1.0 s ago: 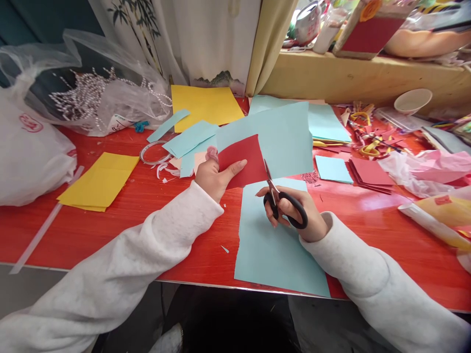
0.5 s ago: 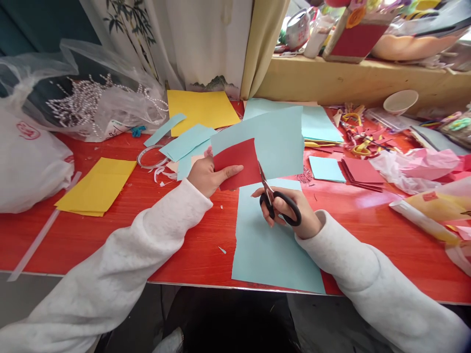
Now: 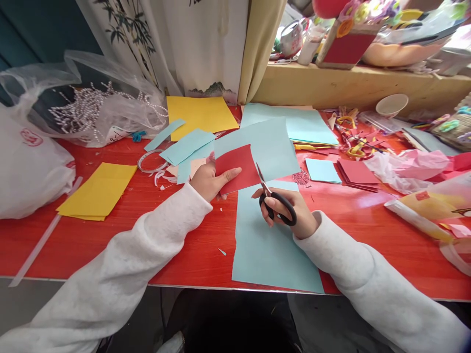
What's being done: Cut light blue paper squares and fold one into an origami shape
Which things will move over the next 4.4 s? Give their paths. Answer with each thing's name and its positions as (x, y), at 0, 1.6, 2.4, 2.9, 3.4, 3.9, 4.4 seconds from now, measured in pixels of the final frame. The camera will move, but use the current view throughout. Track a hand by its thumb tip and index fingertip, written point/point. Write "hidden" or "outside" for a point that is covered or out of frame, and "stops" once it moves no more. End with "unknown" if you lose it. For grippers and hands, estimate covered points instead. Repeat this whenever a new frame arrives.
black-handled scissors: (272, 200) (268, 202) (300, 181) (301, 180) (299, 181) (296, 185) (325, 173)
red paper square: (237, 169) (234, 166) (244, 176) (248, 171) (249, 174) (250, 173) (243, 168)
light blue paper sheet: (266, 148) (260, 145) (261, 144) (275, 141) (272, 142) (277, 142) (270, 135)
left hand: (244, 167)/(235, 173) (241, 168)/(228, 169) (258, 181)/(255, 182) (249, 172)/(246, 172) (248, 175)/(243, 177) (249, 177)/(231, 192) (243, 171)/(236, 175)
right hand: (263, 198)/(255, 198) (257, 204)/(256, 204) (270, 184)/(288, 166) (276, 182)/(290, 159) (272, 184)/(285, 161) (267, 190)/(288, 157) (307, 166)/(325, 144)

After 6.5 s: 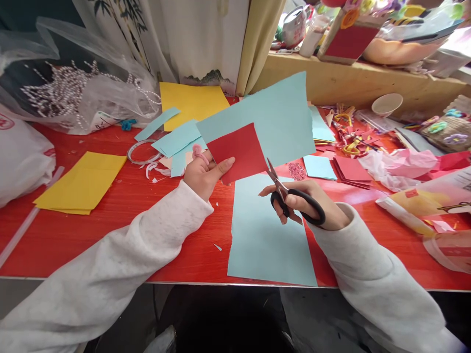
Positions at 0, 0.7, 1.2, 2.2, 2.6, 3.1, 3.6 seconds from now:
red paper square: (238, 154) (242, 161) (243, 161) (243, 162) (247, 166) stops
light blue paper sheet: (270, 121) (272, 129) (271, 131) (270, 133) (275, 139) stops
right hand: (282, 198)/(269, 206) (269, 194)/(263, 196) (266, 194)/(267, 198) (270, 190)/(262, 192) (272, 189)/(275, 204) (270, 188)/(271, 200) (266, 190)/(266, 196)

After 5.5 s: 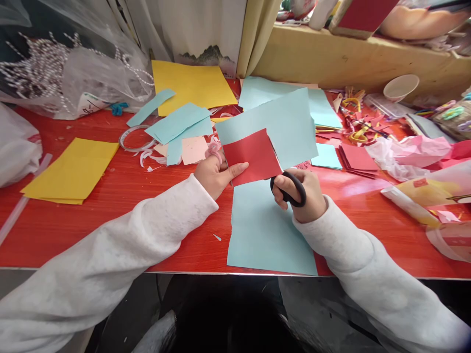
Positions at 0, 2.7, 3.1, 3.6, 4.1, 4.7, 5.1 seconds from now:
black-handled scissors: (287, 184) (399, 156) (298, 178) (311, 160) (306, 161) (302, 166) (300, 165)
red paper square: (251, 158) (233, 186) (237, 213) (254, 168) (251, 159) stops
light blue paper sheet: (277, 125) (260, 163) (269, 198) (284, 198) (268, 200) stops
left hand: (250, 164)/(235, 171) (225, 185)/(214, 176) (240, 204)/(229, 200) (247, 151)/(247, 161) (249, 168)/(245, 152) (247, 165)/(247, 155) (250, 169)/(244, 157)
right hand: (272, 176)/(282, 197) (411, 158)/(320, 157) (265, 202)/(266, 180) (277, 168)/(281, 158) (276, 165)/(279, 153) (272, 172)/(275, 150) (271, 170)/(275, 149)

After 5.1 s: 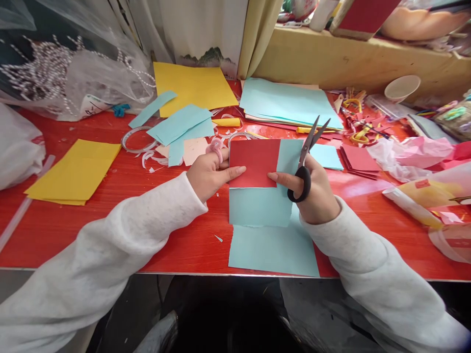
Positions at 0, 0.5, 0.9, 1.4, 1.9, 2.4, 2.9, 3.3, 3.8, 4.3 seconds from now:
black-handled scissors: (302, 167) (303, 166) (329, 151) (286, 190) (285, 188) (281, 187) (278, 185) stops
red paper square: (254, 164) (254, 164) (244, 151) (231, 133) (231, 133) (234, 138) (233, 136) (235, 137) stops
light blue paper sheet: (266, 202) (267, 202) (263, 187) (257, 168) (257, 165) (259, 168) (270, 142) (273, 140) stops
right hand: (273, 172)/(277, 150) (273, 173)/(277, 151) (306, 152)/(305, 142) (276, 187)/(266, 199) (275, 184)/(264, 197) (270, 183)/(265, 196) (267, 181)/(262, 192) (266, 183)/(259, 190) (268, 182)/(259, 190) (262, 183)/(264, 191)

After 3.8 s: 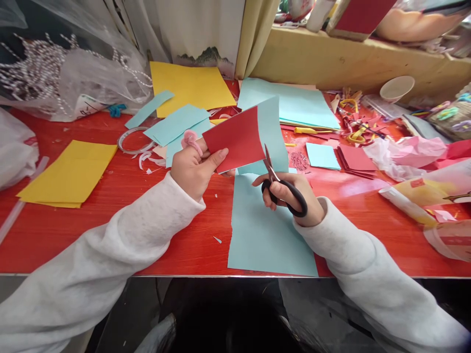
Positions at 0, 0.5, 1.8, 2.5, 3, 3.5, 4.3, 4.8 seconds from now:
red paper square: (235, 140) (234, 140) (238, 145) (241, 147) (243, 149) (244, 152) (246, 155) (247, 157)
left hand: (229, 150)/(227, 146) (229, 150)/(229, 148) (233, 154)/(231, 164) (235, 158)/(235, 164) (238, 160)/(235, 170) (242, 161)/(240, 165) (247, 166)/(245, 165) (248, 166)/(245, 167)
right hand: (266, 182)/(257, 190) (260, 184)/(262, 192) (261, 181)/(261, 191) (262, 181)/(260, 187) (263, 181)/(263, 189) (264, 180)/(264, 189) (266, 177)/(273, 192) (267, 178)/(275, 194)

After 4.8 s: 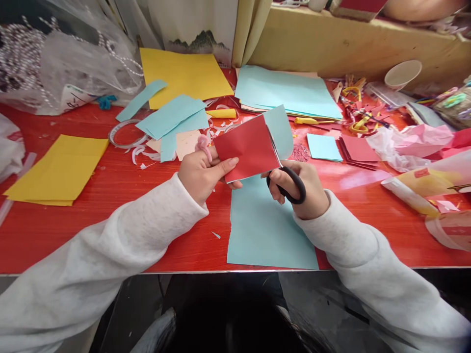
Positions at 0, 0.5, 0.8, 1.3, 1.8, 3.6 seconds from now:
black-handled scissors: (284, 176) (286, 175) (286, 174) (288, 173) (289, 173) (254, 192)
red paper square: (246, 148) (247, 151) (248, 153) (250, 155) (252, 157) (241, 143)
light blue paper sheet: (281, 134) (282, 135) (283, 136) (284, 137) (284, 138) (278, 157)
left hand: (246, 159)/(243, 159) (247, 158)/(244, 160) (248, 161)/(246, 160) (249, 163)/(246, 162) (248, 165)/(246, 167) (238, 151)/(230, 147)
right hand: (267, 170)/(275, 187) (269, 169)/(277, 188) (270, 167)/(284, 191) (273, 166)/(283, 190) (278, 164)/(281, 189) (263, 173)/(259, 167)

